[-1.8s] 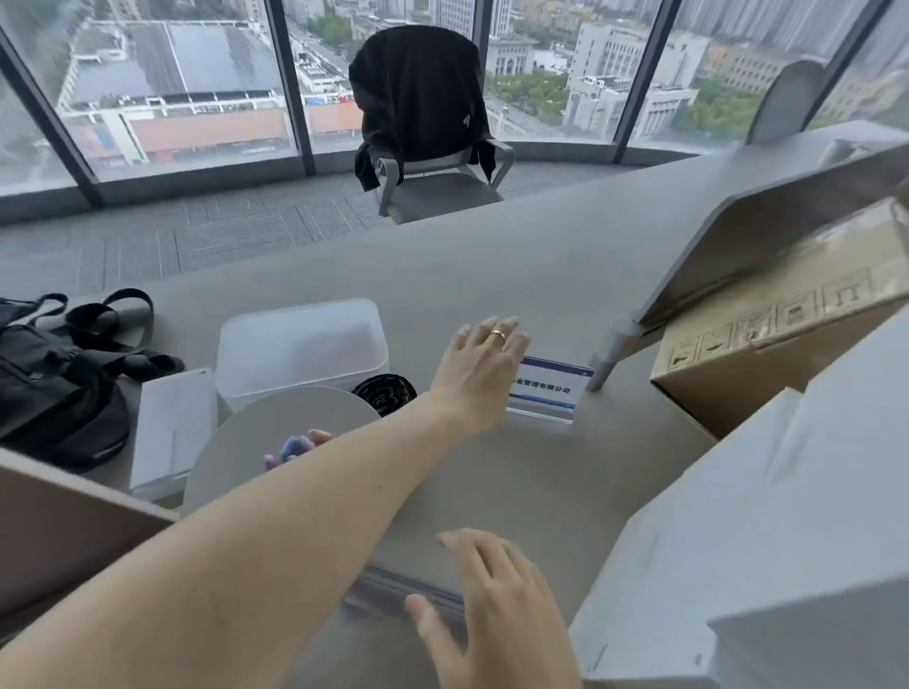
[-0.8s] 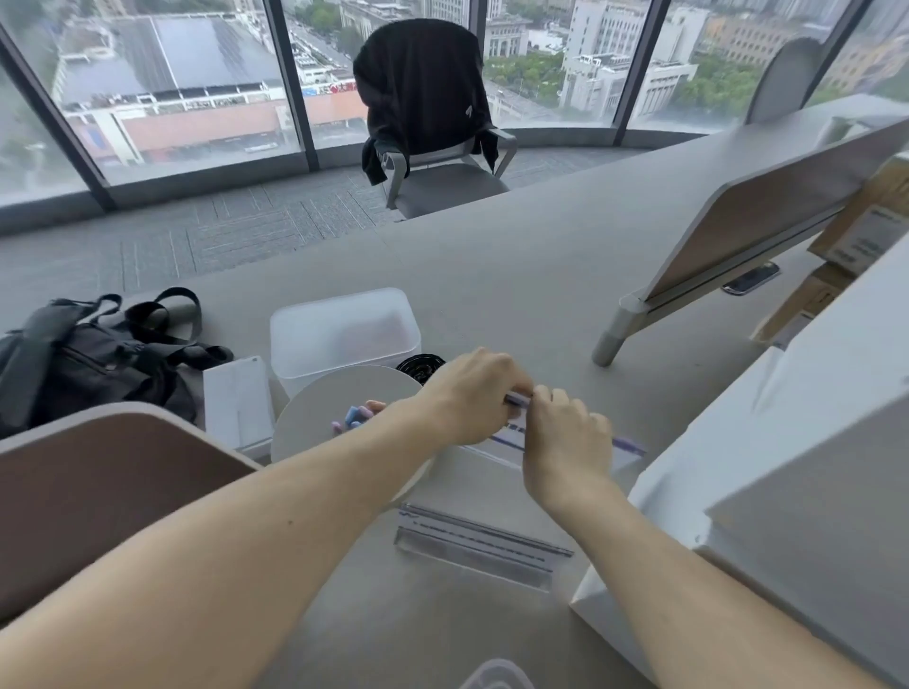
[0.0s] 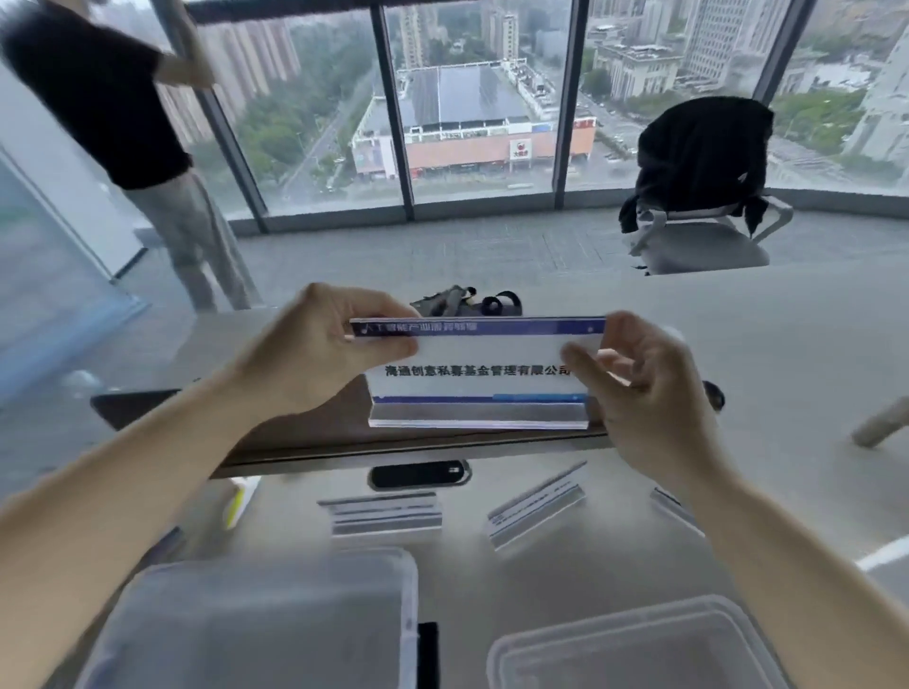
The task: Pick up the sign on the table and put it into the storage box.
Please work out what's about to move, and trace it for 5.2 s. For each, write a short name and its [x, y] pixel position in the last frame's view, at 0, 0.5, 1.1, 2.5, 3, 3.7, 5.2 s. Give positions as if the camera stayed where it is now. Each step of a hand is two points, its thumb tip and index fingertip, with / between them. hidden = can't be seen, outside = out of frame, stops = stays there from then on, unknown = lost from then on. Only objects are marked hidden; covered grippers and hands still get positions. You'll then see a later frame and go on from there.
acrylic name sign: [477, 369] [150, 671] outside hidden hidden hidden hidden
acrylic name sign: [682, 511] [682, 511] [682, 511] [682, 511] [720, 520] [693, 545] outside
left hand: [413, 354]/[426, 340] [83, 680]/[82, 661] outside [725, 490]/[699, 470] [688, 484]/[661, 476] [656, 505]/[646, 511] outside
right hand: [564, 345]/[594, 367] [229, 617]/[249, 625] outside/[209, 687] [893, 597]/[907, 571] [784, 543]/[825, 553] [766, 567]/[789, 549] outside/[240, 629]

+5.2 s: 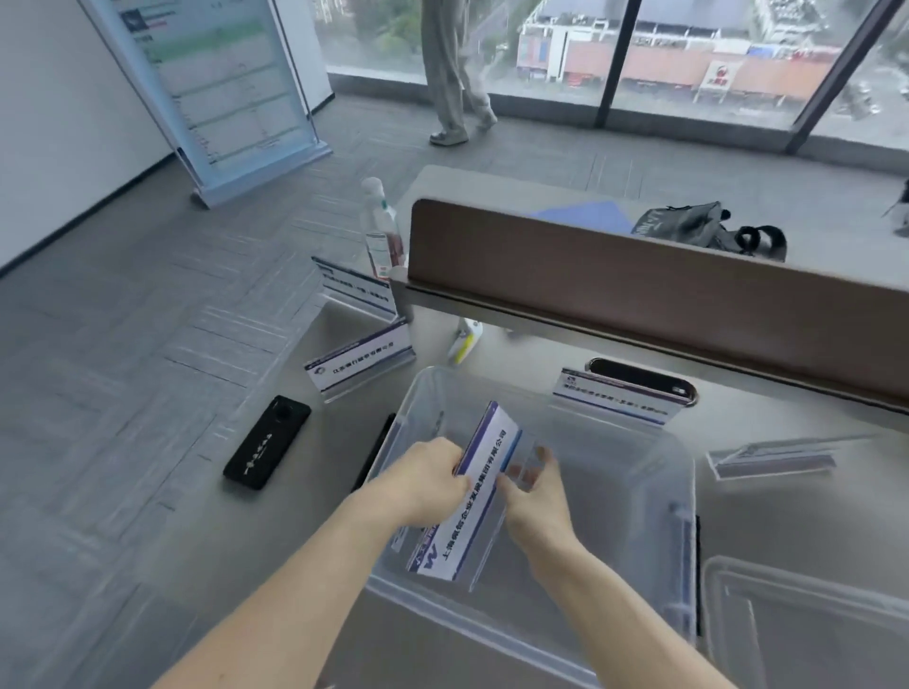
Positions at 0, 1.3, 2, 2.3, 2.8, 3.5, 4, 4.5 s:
acrylic name sign: [469, 494] [449, 480] stops
acrylic name sign: [778, 457] [778, 457] [778, 457] [778, 457] [795, 454] [727, 344] [522, 413] [494, 501]
left hand: [465, 475]/[455, 490] [496, 423]/[485, 412] [849, 436]/[807, 394] [805, 450]/[759, 408] [749, 440]/[744, 447] [775, 311]/[767, 325] [526, 376]/[526, 397] [491, 470]/[478, 487]
right hand: [498, 478]/[532, 445] [503, 442]/[520, 431] outside [890, 456]/outside [874, 454]/[878, 452] [878, 249]/[868, 244] [552, 409]/[579, 383] [507, 506]/[511, 489]

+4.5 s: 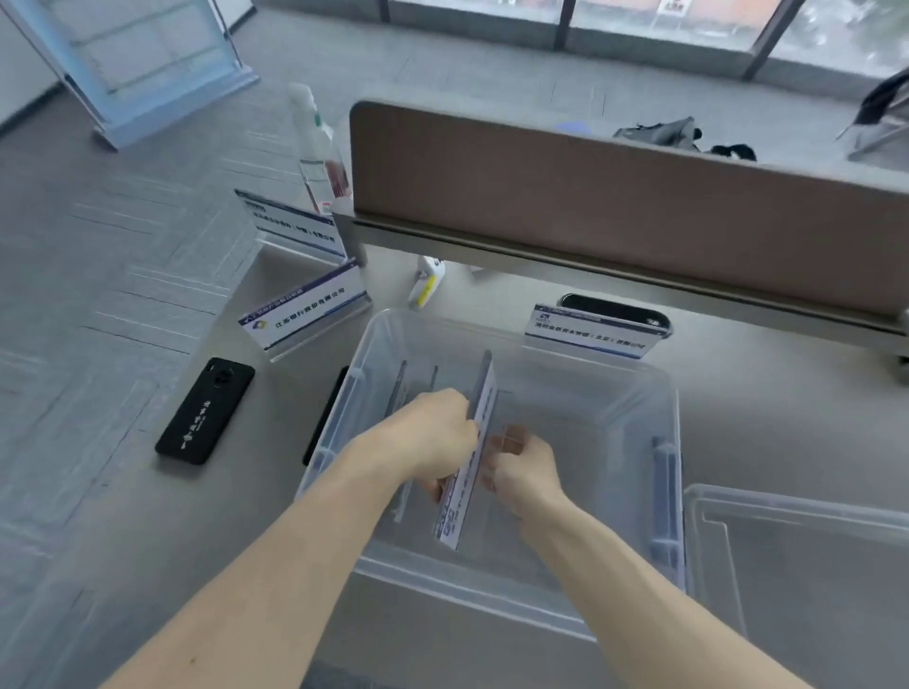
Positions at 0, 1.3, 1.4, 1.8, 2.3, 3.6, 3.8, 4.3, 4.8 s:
acrylic name sign: [591, 335] [591, 335] [591, 335] [591, 335] [593, 334] [664, 152] [678, 138] [526, 374] [496, 458]
left hand: [464, 419]/[451, 439] [479, 411]/[451, 423] [508, 362]/[485, 372] [617, 204]/[618, 211] [556, 330]/[542, 295] [739, 47]/[743, 64] outside [536, 327]/[528, 358] [495, 447]/[490, 461]
right hand: [483, 456]/[487, 437] [492, 430]/[503, 401] [521, 389]/[533, 358] [725, 250]/[733, 231] [650, 349]/[665, 331] outside outside [571, 382]/[569, 357] [517, 465]/[504, 453]

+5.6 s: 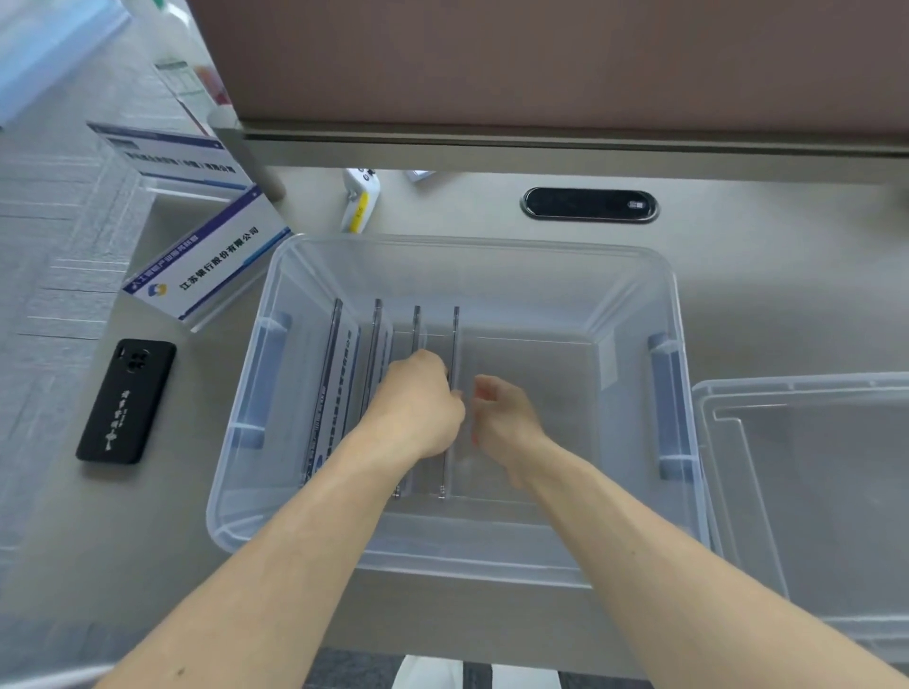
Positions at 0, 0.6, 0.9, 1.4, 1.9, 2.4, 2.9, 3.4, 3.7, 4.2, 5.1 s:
acrylic name sign: [452, 402] [469, 368] stops
acrylic name sign: [209, 260] [209, 260] [209, 260] [209, 260] [185, 243] outside hidden [897, 45] [601, 333] [528, 390] [500, 406]
left hand: [453, 389]/[441, 406] [243, 251]/[244, 226] outside [95, 259]/[59, 231] [144, 276]/[144, 278] outside unknown
right hand: [472, 400]/[458, 378] [480, 205]/[486, 184] [179, 63]/[216, 17] [196, 192]/[220, 146] [252, 201]/[257, 202] outside unknown

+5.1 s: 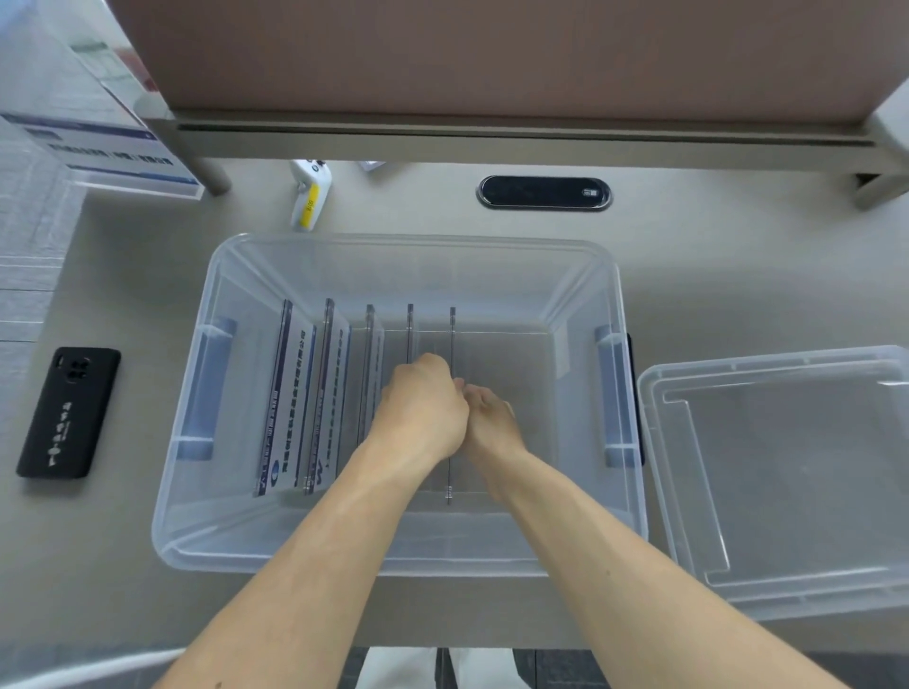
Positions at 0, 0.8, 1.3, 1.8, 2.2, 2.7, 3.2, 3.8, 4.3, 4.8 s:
acrylic name sign: [452, 405] [465, 366] stops
acrylic name sign: [111, 158] [111, 158] [111, 158] [111, 158] [104, 155] [78, 185] outside hidden hidden [532, 286]
left hand: [451, 375]/[436, 395] outside outside outside [36, 151]/[7, 120] [8, 190]/outside outside unknown
right hand: [456, 391]/[441, 405] [439, 38]/[420, 89] outside/[17, 37] [53, 136]/[112, 131] [99, 156]/[145, 144] [98, 167]/[150, 152] [47, 107]/[34, 93] unknown

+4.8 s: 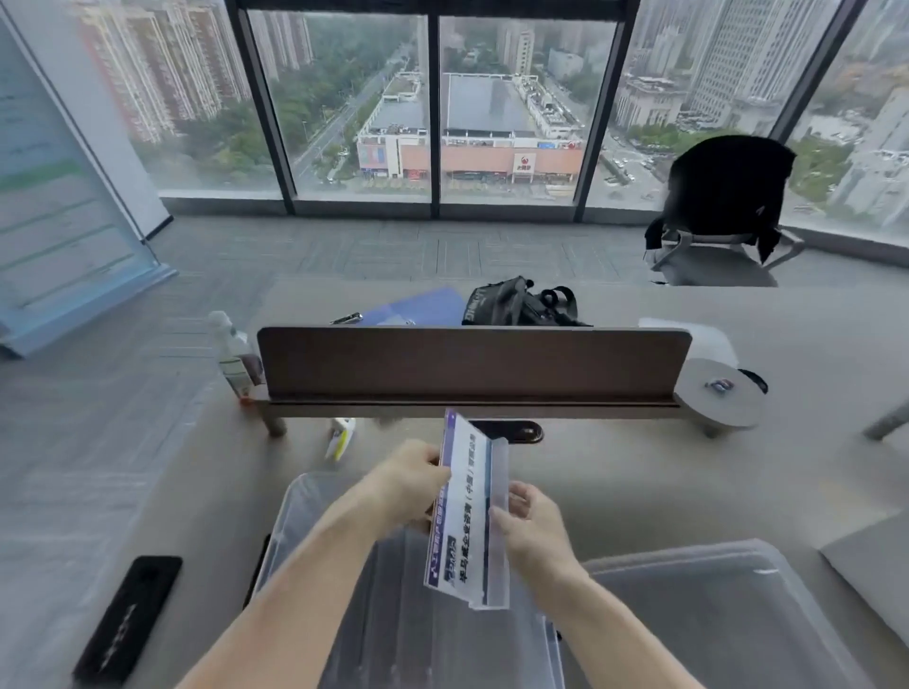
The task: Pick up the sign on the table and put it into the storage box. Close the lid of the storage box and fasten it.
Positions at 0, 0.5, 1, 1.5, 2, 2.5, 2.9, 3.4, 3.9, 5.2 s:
acrylic name sign: [466, 511] [470, 593] [471, 603] [462, 601] [464, 599] [468, 592] [471, 586] [471, 586] [471, 586] hidden
clear plastic storage box lid: [717, 625] [717, 625] [717, 625] [717, 625] [717, 625] [717, 625] [717, 625] [741, 669] [716, 644] [778, 478]
left hand: [455, 473]/[469, 488] [461, 565]/[461, 580] [472, 576]/[468, 573] [457, 575]/[451, 565] [467, 572]/[456, 561] [517, 472]/[521, 470] [652, 498]/[645, 503] [641, 610]/[605, 619] [604, 584]/[573, 557] [593, 395]/[598, 403]
right hand: [491, 511]/[498, 490] [486, 601]/[497, 581] [468, 601]/[463, 610] [463, 604]/[458, 608] [466, 600]/[462, 600] [559, 510]/[558, 499] [806, 536]/[796, 529] [800, 590]/[808, 579] [791, 612]/[834, 603] outside/[893, 469]

